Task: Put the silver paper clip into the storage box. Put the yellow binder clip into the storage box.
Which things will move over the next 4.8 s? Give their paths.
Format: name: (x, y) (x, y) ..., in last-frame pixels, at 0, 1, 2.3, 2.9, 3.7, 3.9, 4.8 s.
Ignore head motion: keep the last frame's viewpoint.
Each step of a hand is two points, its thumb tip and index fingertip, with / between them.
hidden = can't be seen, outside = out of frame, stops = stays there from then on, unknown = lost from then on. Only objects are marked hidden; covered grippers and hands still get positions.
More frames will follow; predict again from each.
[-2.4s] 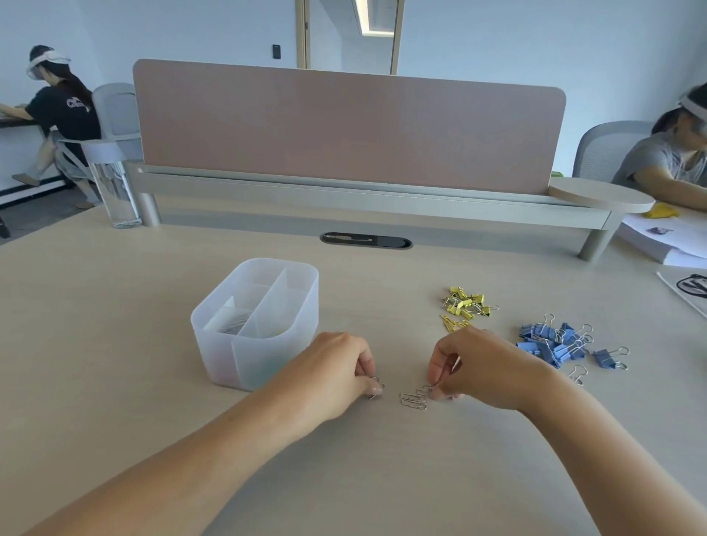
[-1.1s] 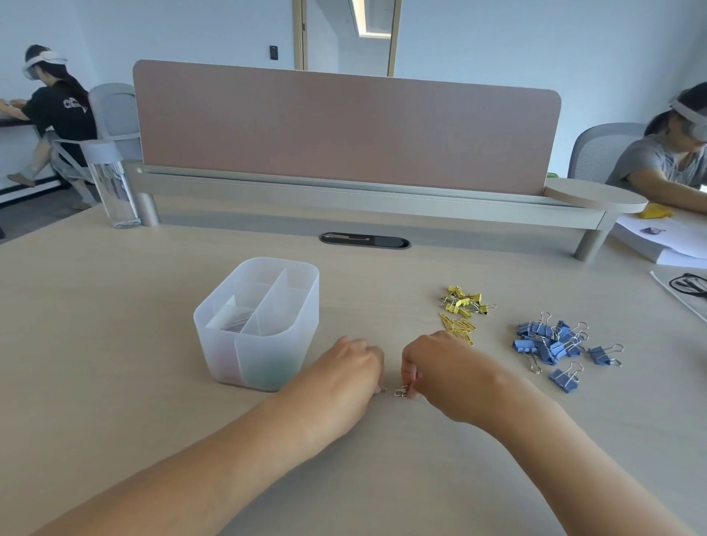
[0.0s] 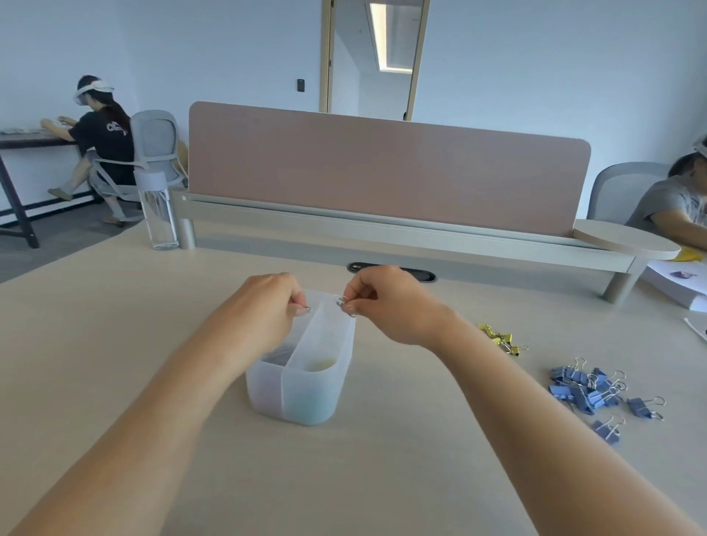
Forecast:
yellow paper clips: (485, 365) (485, 365) (498, 376) (486, 373) hidden hidden (426, 319)
yellow paper clips: (499, 376) (499, 376) (499, 376) (507, 383) (500, 384) (503, 383) (449, 320)
left hand: (299, 298)/(301, 302) (394, 303)/(402, 284) (485, 370)/(498, 357) (476, 364)/(477, 364) (424, 397)/(447, 387) (442, 356)/(449, 361) (408, 321)/(412, 322)
right hand: (346, 305)/(346, 307) (410, 307)/(402, 300) (507, 355)/(509, 356) (498, 376)/(508, 378) (500, 371)/(491, 368) (509, 372)/(492, 370) (445, 314)/(455, 324)

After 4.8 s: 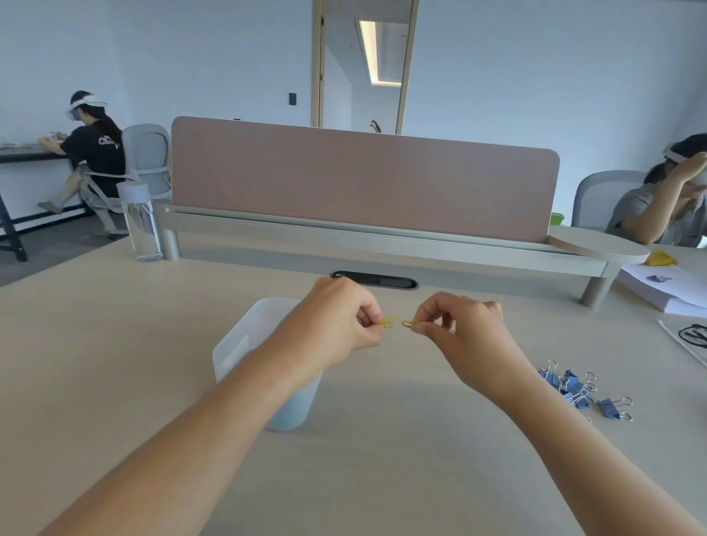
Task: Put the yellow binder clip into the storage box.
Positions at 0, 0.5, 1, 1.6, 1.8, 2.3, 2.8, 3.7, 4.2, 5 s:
yellow paper clips: (387, 323) (300, 325) (291, 336) hidden hidden hidden hidden hidden hidden hidden
yellow paper clips: (408, 324) (321, 295) (303, 336) hidden hidden hidden hidden hidden hidden hidden
bunch of yellow binder clips: (471, 344) (471, 344) (471, 344) (471, 344) (471, 344) (453, 335) (469, 344) (506, 365) (494, 366) (323, 272)
single yellow binder clip: hidden hidden hidden hidden hidden hidden hidden (519, 507) (481, 445) (303, 311)
left hand: (376, 327)/(379, 327) (300, 333)/(300, 332) (296, 329)/(296, 334) (372, 306)/(390, 295) (396, 339)/(411, 336) (424, 329)/(442, 334) (387, 329)/(413, 334) (525, 520)/(530, 475) (488, 461)/(488, 442) (308, 315)/(302, 303)
right hand: (412, 319)/(420, 328) (323, 298)/(326, 303) (309, 324)/(301, 331) (409, 319)/(410, 307) (433, 351)/(461, 318) (436, 333)/(451, 330) (433, 345)/(437, 352) (492, 325)/(495, 346) (481, 325)/(483, 347) (317, 244)/(318, 268)

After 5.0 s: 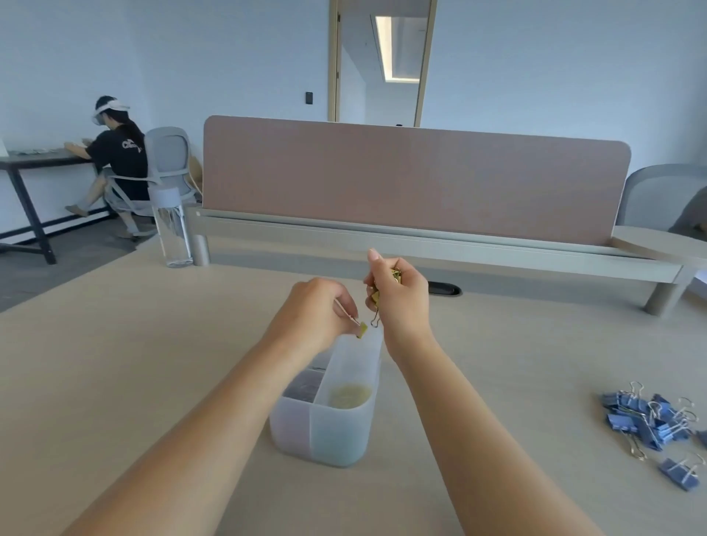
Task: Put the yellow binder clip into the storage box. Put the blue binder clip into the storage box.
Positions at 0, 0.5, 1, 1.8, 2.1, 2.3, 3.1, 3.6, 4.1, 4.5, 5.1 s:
bunch of yellow binder clips: (386, 285) (369, 289) (358, 313) (352, 365) stops
single yellow binder clip: (360, 328) (360, 366) (360, 366) hidden hidden hidden hidden hidden hidden hidden hidden
bunch of blue binder clips: (650, 422) (650, 422) (650, 422) (650, 422) (650, 422) (650, 422) (614, 413) (585, 404) (558, 396) (570, 393) (576, 387)
left hand: (362, 331)/(356, 318) (365, 341)/(353, 322) (374, 339)/(344, 298) (345, 291)/(352, 284) (446, 281)/(456, 259) (553, 312)/(560, 287) (623, 449)/(596, 395) (590, 420)/(607, 402) (563, 394)/(590, 387) (620, 413)/(598, 387) (582, 371)/(589, 351)
right hand: (373, 252)/(374, 279) (356, 262)/(356, 287) (356, 269)/(354, 292) (394, 258)/(371, 278) (476, 268)/(447, 271) (574, 306)/(552, 299) (646, 475)/(644, 358) (589, 436)/(597, 364) (565, 403)/(560, 381) (568, 400)/(579, 399) (581, 383)/(585, 395)

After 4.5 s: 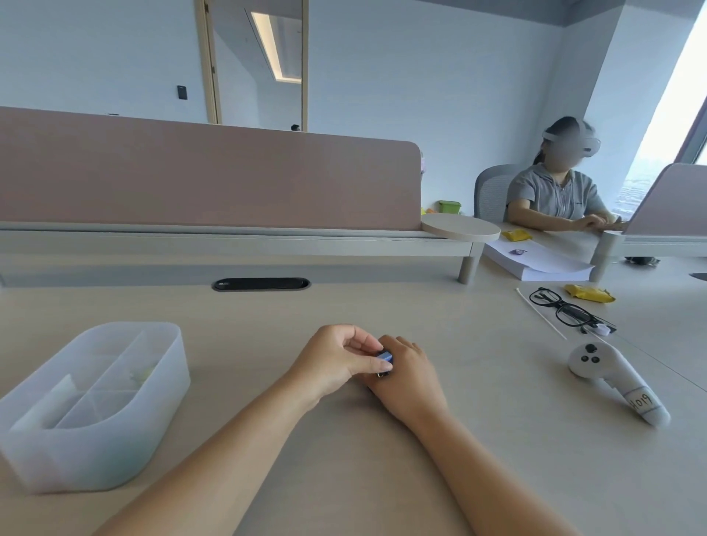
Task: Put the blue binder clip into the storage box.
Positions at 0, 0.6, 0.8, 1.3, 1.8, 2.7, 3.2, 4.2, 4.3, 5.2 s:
bunch of blue binder clips: (383, 360) (389, 354) (419, 351) (381, 309) (203, 273) (153, 292) (155, 295) (153, 306) stops
left hand: (390, 369)/(379, 351) (366, 340)/(367, 321) (368, 332)/(374, 321) (362, 336)/(347, 315) (147, 290)/(146, 278) (116, 327)/(93, 270) (109, 328)/(108, 305) (112, 337)/(98, 319) (116, 339)/(90, 313) (116, 339)/(93, 284)
right hand: (365, 367)/(374, 364) (371, 350)/(375, 360) (411, 323)/(407, 342) (373, 276)/(373, 288) (166, 249)/(174, 257) (107, 261)/(101, 274) (111, 265)/(104, 275) (109, 271)/(103, 281) (104, 272)/(97, 282) (116, 271)/(112, 277)

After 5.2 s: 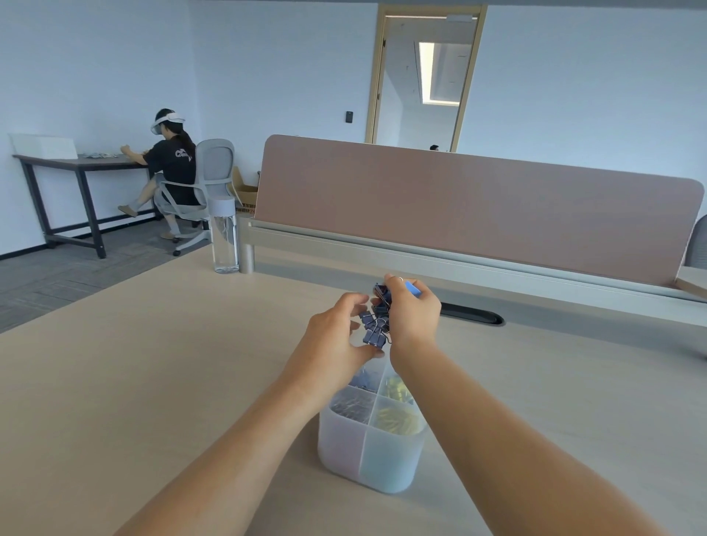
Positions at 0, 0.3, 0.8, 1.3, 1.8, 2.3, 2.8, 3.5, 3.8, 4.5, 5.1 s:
bunch of blue binder clips: (379, 317) (381, 318) (373, 322) (378, 328) (373, 336) (371, 339) (368, 347) (371, 342) (373, 347) (373, 344) (368, 350)
left hand: (384, 349)/(369, 294) (387, 351)/(375, 311) (378, 349)/(364, 319) (377, 350)/(371, 330) (379, 347)/(363, 314) (385, 344)/(369, 307) (366, 335)/(371, 312) (385, 339)/(381, 325) (372, 328)/(376, 323) (353, 326)/(363, 311) (345, 320)/(364, 309)
right hand: (387, 285)/(387, 291) (390, 287)/(390, 291) (385, 287)/(385, 290) (385, 288)/(383, 290) (376, 299)/(376, 294) (382, 282)/(364, 295) (379, 268)/(358, 290) (383, 299)/(365, 291) (376, 327)/(375, 321) (387, 330)/(368, 310) (380, 324)/(372, 314)

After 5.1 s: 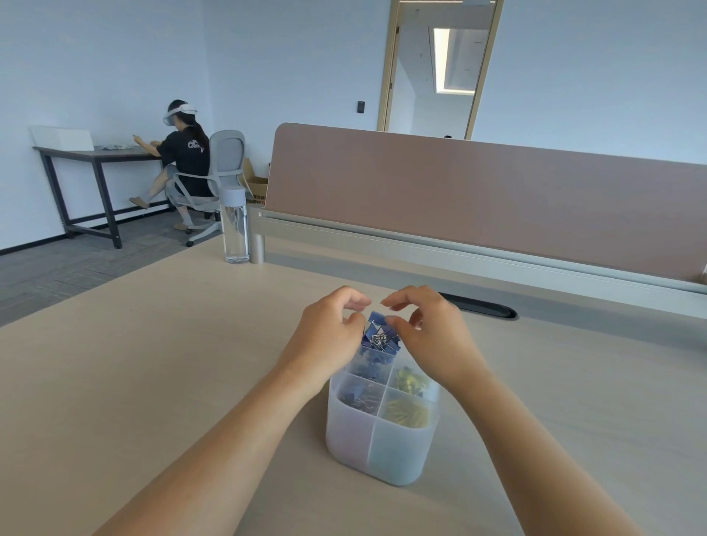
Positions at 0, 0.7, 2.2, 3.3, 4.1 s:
single blue binder clip: (359, 397) (359, 397) (390, 301) (364, 311) (377, 337)
left hand: (354, 311)/(374, 300) (363, 316)/(374, 316) (357, 318)/(372, 298) (361, 308)/(369, 300) (384, 338)/(380, 339)
right hand: (390, 315)/(382, 305) (368, 361)/(360, 360) (396, 308)/(390, 313) (388, 320)/(382, 317) (391, 321)/(385, 317)

